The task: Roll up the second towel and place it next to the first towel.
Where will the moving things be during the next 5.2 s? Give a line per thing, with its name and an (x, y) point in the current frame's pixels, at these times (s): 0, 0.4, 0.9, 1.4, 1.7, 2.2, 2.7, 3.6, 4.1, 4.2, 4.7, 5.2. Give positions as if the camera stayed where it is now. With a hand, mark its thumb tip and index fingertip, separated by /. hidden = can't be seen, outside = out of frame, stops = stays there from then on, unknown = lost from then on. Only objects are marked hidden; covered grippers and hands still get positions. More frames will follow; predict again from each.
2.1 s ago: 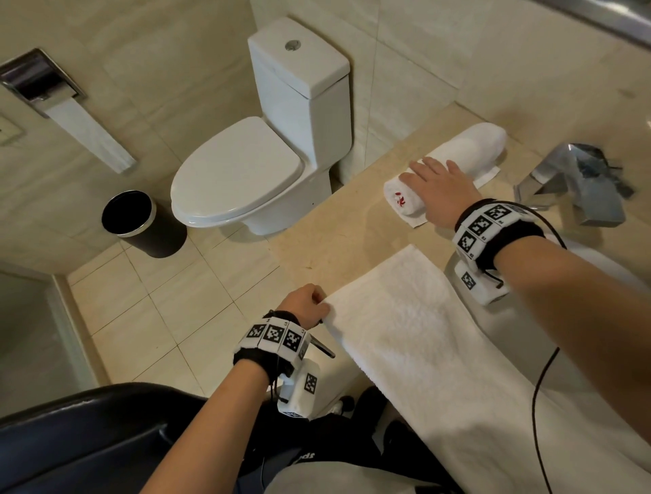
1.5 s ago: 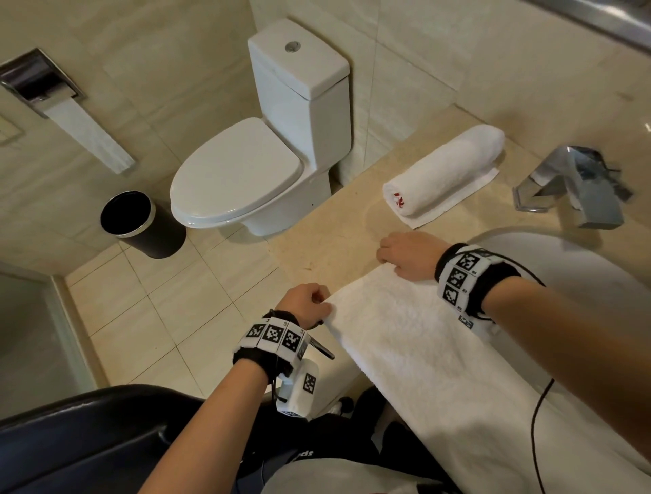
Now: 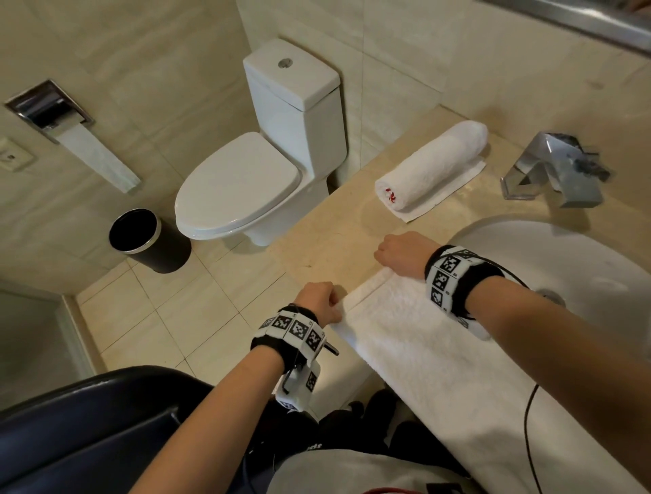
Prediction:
white hand towel: (453, 377) (472, 389) (461, 386) (469, 392) (470, 395) (470, 402) (466, 400) (476, 410) (473, 408) (474, 409) (483, 425) (486, 428)
left hand: (335, 309)/(333, 302) (353, 311)/(355, 307) (346, 313)/(341, 298) (362, 321)/(359, 310) (368, 324)/(366, 315) (370, 329)/(364, 318) (371, 319)/(368, 295) (378, 330)/(373, 307) (378, 322)/(368, 304) (380, 325)/(374, 306) (373, 334)/(386, 335) (394, 354)/(387, 345)
right hand: (396, 253)/(385, 254) (446, 286)/(427, 281) (411, 263)/(395, 264) (435, 294)/(413, 284) (421, 274)/(404, 277) (412, 281)/(394, 281) (419, 278)/(401, 276) (419, 288)/(400, 283) (424, 284)/(407, 278) (430, 296)/(412, 289) (459, 320)/(445, 319) (436, 296)/(415, 292)

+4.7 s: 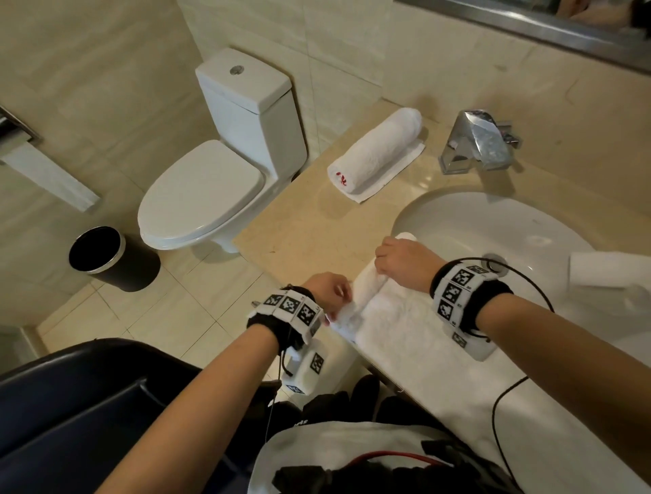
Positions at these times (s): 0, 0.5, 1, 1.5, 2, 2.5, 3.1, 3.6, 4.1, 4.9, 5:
white hand towel: (437, 367) (441, 371) (433, 357) (440, 361) (438, 361) (433, 352) (413, 342) (418, 349) (424, 355) (424, 360) (427, 361)
left hand: (335, 302)/(347, 302) (356, 318)/(350, 312) (347, 301)/(334, 302) (368, 309)/(338, 309) (374, 303)/(366, 300) (354, 301)/(347, 275) (334, 290)/(321, 278) (334, 301)/(332, 284) (343, 305)/(334, 283) (342, 324)/(339, 316) (345, 328)/(341, 316)
right hand: (411, 282)/(399, 281) (389, 263)/(372, 263) (393, 254)/(366, 248) (406, 265)/(387, 262) (401, 262)/(386, 263) (384, 262)/(367, 248) (369, 247)/(344, 244) (385, 250)/(357, 244) (380, 255)/(357, 253) (392, 262)/(367, 255) (395, 271)/(367, 257)

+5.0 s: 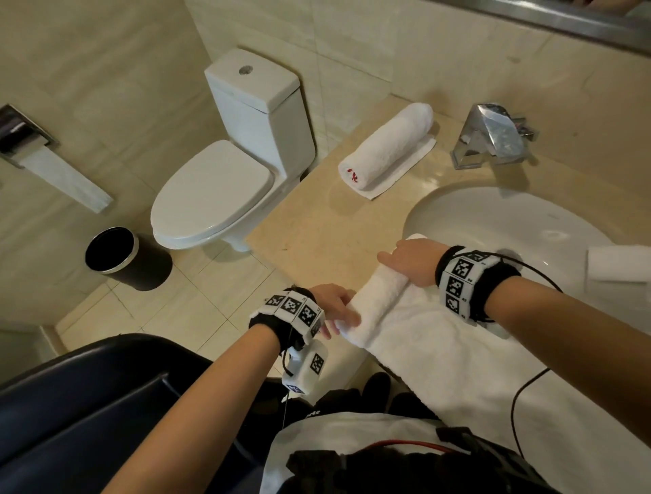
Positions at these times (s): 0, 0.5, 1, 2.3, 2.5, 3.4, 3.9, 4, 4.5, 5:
white hand towel: (442, 356) (447, 357) (428, 339) (401, 324) (385, 308) (368, 294) (370, 290) (373, 290) (419, 340) (428, 340)
left hand: (359, 324)/(355, 313) (359, 321)/(354, 318) (329, 303)/(327, 300) (334, 281)/(318, 279) (312, 261)/(301, 261) (307, 264)/(299, 259) (305, 269)/(292, 252) (308, 269)/(290, 249) (405, 263)/(420, 258) (418, 257)/(417, 251)
right hand: (409, 267)/(380, 253) (408, 277)/(390, 262) (386, 255)/(375, 246) (355, 262)/(351, 251) (342, 256)/(332, 236) (373, 220)/(373, 223) (390, 243)/(394, 243) (396, 257)/(401, 253) (472, 339)/(475, 341) (500, 369)/(513, 372)

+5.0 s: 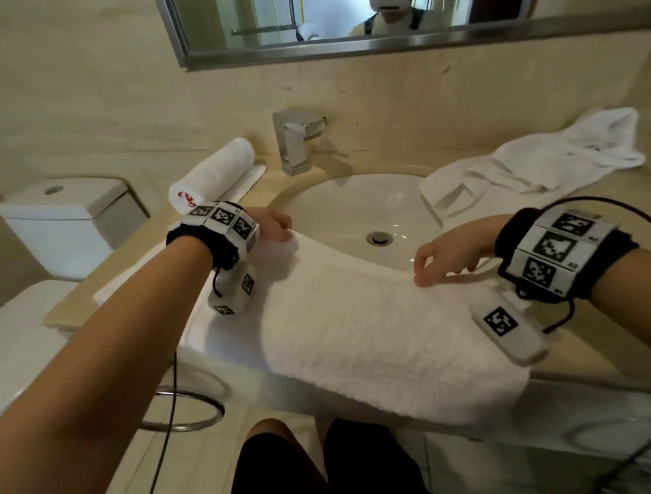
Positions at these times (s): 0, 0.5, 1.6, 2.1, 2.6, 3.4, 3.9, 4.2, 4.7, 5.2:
white hand towel: (341, 316) (337, 304) (258, 293) (245, 285) (218, 286) (209, 300) (211, 305) (211, 308) (231, 303) (243, 297)
left hand: (286, 238)/(285, 238) (280, 221)/(275, 218) (167, 289)/(169, 245) (154, 274)/(157, 237) (105, 281)/(107, 248) (117, 311)/(109, 285) (138, 332)/(110, 285) (141, 330)/(109, 315) (161, 334)/(140, 290) (175, 327)/(195, 312)
right hand: (414, 285)/(427, 285) (426, 246)/(437, 255) (225, 236)/(243, 235) (248, 229)/(252, 226) (185, 227)/(160, 217) (174, 240)/(167, 241) (168, 251)/(153, 259) (178, 257)/(165, 254) (200, 238)/(187, 250) (225, 208)/(198, 203)

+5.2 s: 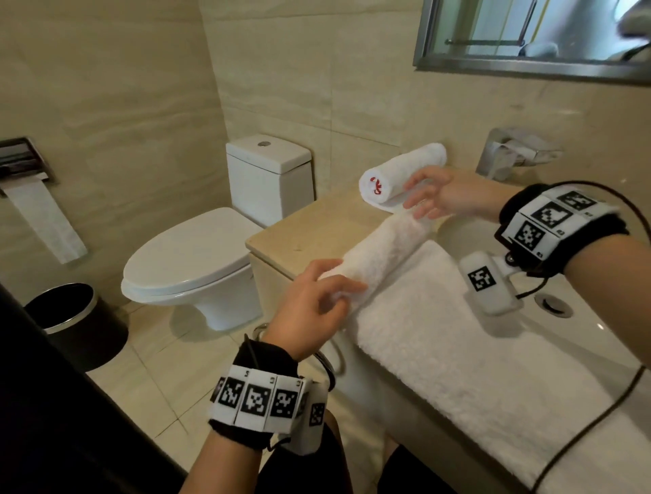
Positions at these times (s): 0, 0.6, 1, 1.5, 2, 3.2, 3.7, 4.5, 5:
white hand towel: (417, 300) (415, 306) (411, 305) (421, 311) (417, 312) (388, 288) (386, 284) (396, 295) (393, 295)
left hand: (347, 297)/(368, 292) (358, 303)/(356, 270) (349, 315)/(360, 276) (355, 336)/(374, 300) (360, 305)/(347, 292) (299, 258)/(297, 241) (309, 247)/(296, 233) (307, 239)/(286, 232) (305, 241)/(283, 234)
right hand: (423, 207)/(403, 195) (420, 225)/(419, 231) (423, 227)/(421, 224) (441, 241)/(443, 236) (440, 236)/(436, 230) (410, 222)/(404, 212) (410, 249)/(426, 255) (500, 318)/(513, 322) (547, 362)/(555, 359)

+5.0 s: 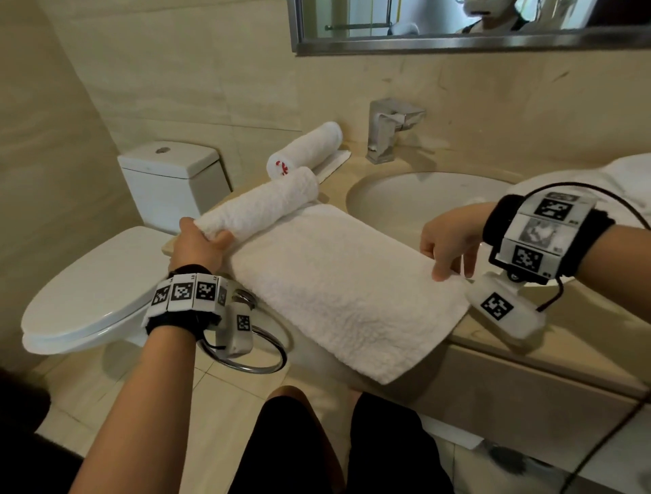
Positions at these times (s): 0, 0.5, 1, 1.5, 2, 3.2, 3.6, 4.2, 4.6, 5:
white hand towel: (315, 260) (318, 261) (316, 257) (288, 256) (298, 247) (307, 243) (311, 245) (317, 250) (309, 252) (282, 229)
left hand: (224, 232)/(200, 231) (223, 231)/(200, 230) (234, 235)/(204, 222) (220, 245)/(211, 218) (226, 238)/(227, 218) (240, 245)/(239, 226) (249, 262)/(254, 237) (229, 232)/(224, 213) (264, 258)/(240, 234) (236, 245)/(207, 215)
right hand: (439, 277)/(444, 273) (444, 267)/(451, 268) (403, 239)/(413, 237) (277, 212)/(254, 191) (285, 217)/(266, 194) (344, 204)/(336, 197) (345, 185)/(338, 179) (354, 212)/(355, 199) (360, 223)/(342, 202) (319, 207)/(314, 182)

